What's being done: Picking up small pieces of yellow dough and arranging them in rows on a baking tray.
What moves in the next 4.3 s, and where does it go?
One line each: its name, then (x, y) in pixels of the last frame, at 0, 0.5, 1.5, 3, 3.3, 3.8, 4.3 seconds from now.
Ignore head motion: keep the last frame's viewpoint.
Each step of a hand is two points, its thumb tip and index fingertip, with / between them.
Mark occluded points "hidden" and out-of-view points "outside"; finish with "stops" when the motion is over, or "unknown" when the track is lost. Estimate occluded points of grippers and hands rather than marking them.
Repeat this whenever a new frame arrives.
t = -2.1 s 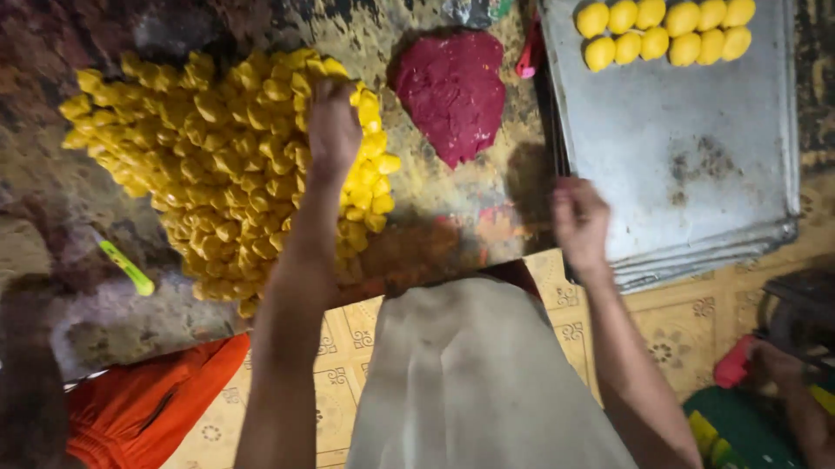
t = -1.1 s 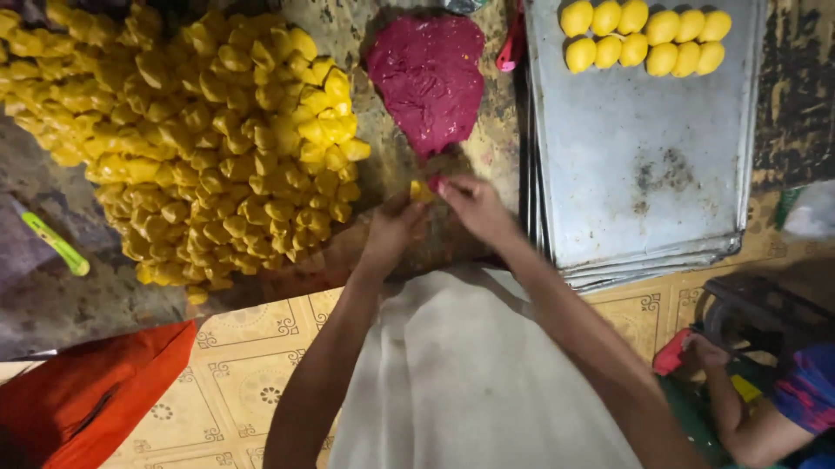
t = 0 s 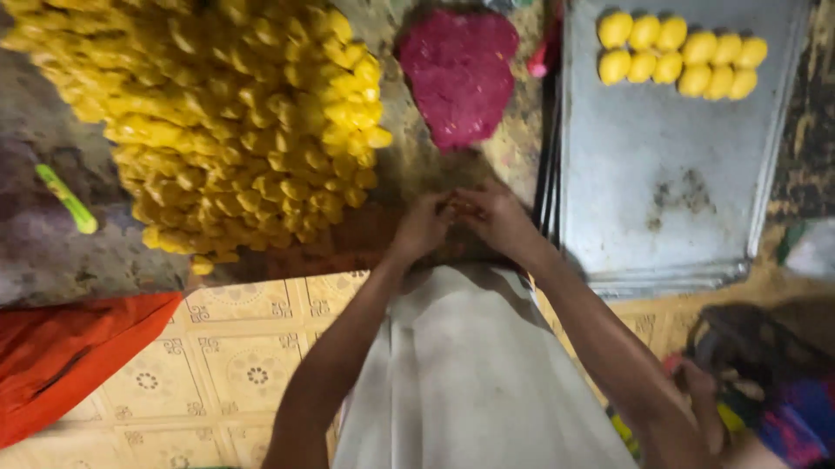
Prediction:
yellow dough piece: (456, 205) (461, 209) (611, 131) (610, 141) stops
yellow dough piece: hidden hidden hidden (436, 191) (441, 203) (453, 202) (496, 197)
left hand: (461, 208)/(465, 195) (469, 242)/(471, 211) (401, 203)/(405, 192) (437, 197)/(435, 197) (446, 223)/(441, 202) (453, 213)/(455, 195) (462, 215)/(469, 204)
right hand: (458, 212)/(457, 200) (467, 218)/(468, 210) (599, 157)/(613, 141) (442, 225)/(431, 201) (434, 216)/(433, 201) (456, 218)/(453, 207) (465, 220)/(464, 212)

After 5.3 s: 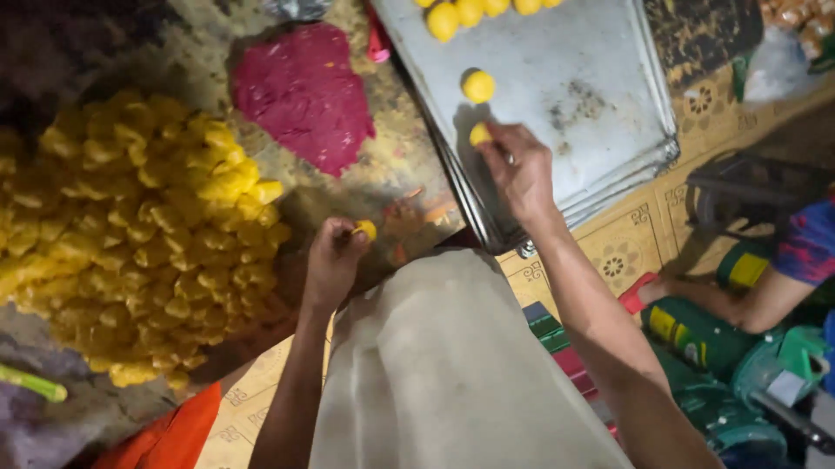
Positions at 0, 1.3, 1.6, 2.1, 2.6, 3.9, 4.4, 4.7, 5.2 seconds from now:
yellow dough piece: (480, 134) (492, 112) stops
yellow dough piece: (364, 231) (362, 197) (376, 202) (368, 219) (391, 222) (504, 79) stops
yellow dough piece: hidden hidden hidden hidden hidden hidden (277, 279) (321, 263) (339, 215)
bit of magenta filling: hidden (350, 204) (371, 215) hidden hidden hidden hidden hidden hidden
left hand: (366, 237)/(353, 226) (349, 206)/(348, 202) (376, 220)/(368, 203) (372, 232)/(364, 213) (384, 223)/(382, 208) (279, 274)/(260, 263) (284, 287)/(262, 279) (330, 271)/(321, 261) (336, 217)/(330, 214)
right hand: (475, 146)/(483, 128) (378, 222)/(358, 205) (372, 215)/(367, 204) (373, 229)/(367, 229) (387, 219)/(383, 214) (487, 118)/(483, 103) (332, 193)/(326, 179) (324, 198)/(327, 193) (363, 232)/(351, 222)

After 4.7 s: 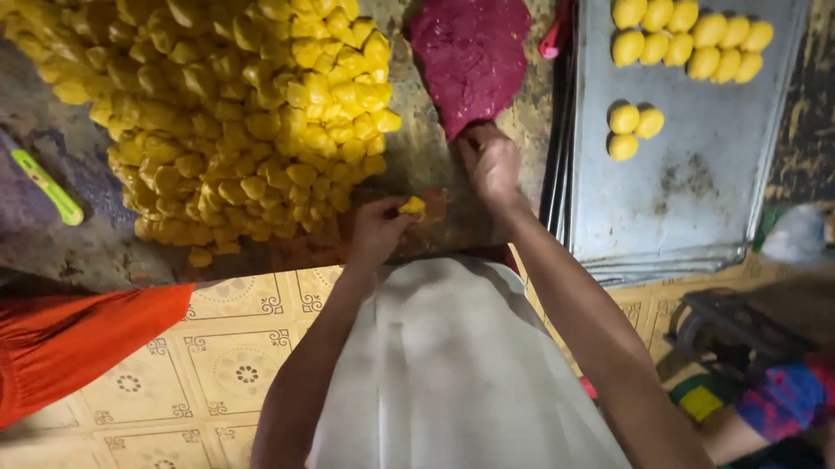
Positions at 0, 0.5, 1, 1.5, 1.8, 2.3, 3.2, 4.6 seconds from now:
yellow dough piece: (412, 207) (449, 172) (459, 193) (459, 196) (459, 198) (459, 201) (665, 147) (657, 151)
left hand: (418, 218)/(412, 205) (455, 170)/(444, 166) (465, 207)/(460, 184) (466, 201)/(474, 193) (474, 201)/(477, 186) (458, 179)/(458, 168) (353, 189)/(359, 161) (462, 200)/(460, 179)
right hand: (455, 147)/(459, 145) (486, 192)/(479, 178) (465, 201)/(469, 186) (474, 208)/(472, 200) (475, 203)/(474, 195) (470, 200)/(474, 190) (665, 171)/(659, 162) (458, 192)/(463, 180)

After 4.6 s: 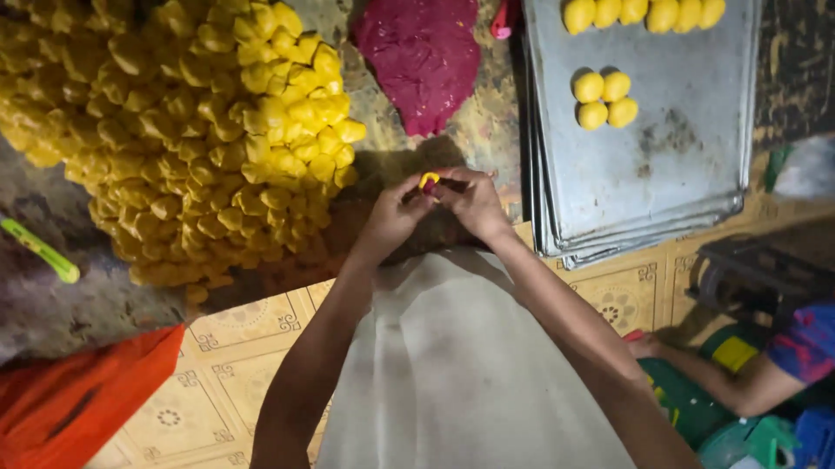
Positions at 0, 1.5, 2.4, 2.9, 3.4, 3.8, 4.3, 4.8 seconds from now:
yellow dough piece: (429, 181) (450, 199) (641, 94) stops
yellow dough piece: hidden hidden hidden (418, 234) (409, 188) (440, 186) (438, 199) (454, 204)
bit of magenta filling: hidden hidden hidden hidden (423, 178) (440, 189) hidden hidden
left hand: (434, 197)/(429, 176) (454, 208)/(455, 168) (368, 204)/(365, 172) (425, 245)/(414, 221) (413, 191)/(410, 192) (442, 188)/(427, 180) (435, 208)/(431, 185) (452, 201)/(457, 190)
right hand: (427, 190)/(430, 178) (455, 201)/(456, 190) (652, 109)/(648, 98) (434, 142)/(439, 123) (430, 186)/(429, 187) (455, 188)/(457, 166) (441, 205)/(435, 183) (459, 203)/(454, 199)

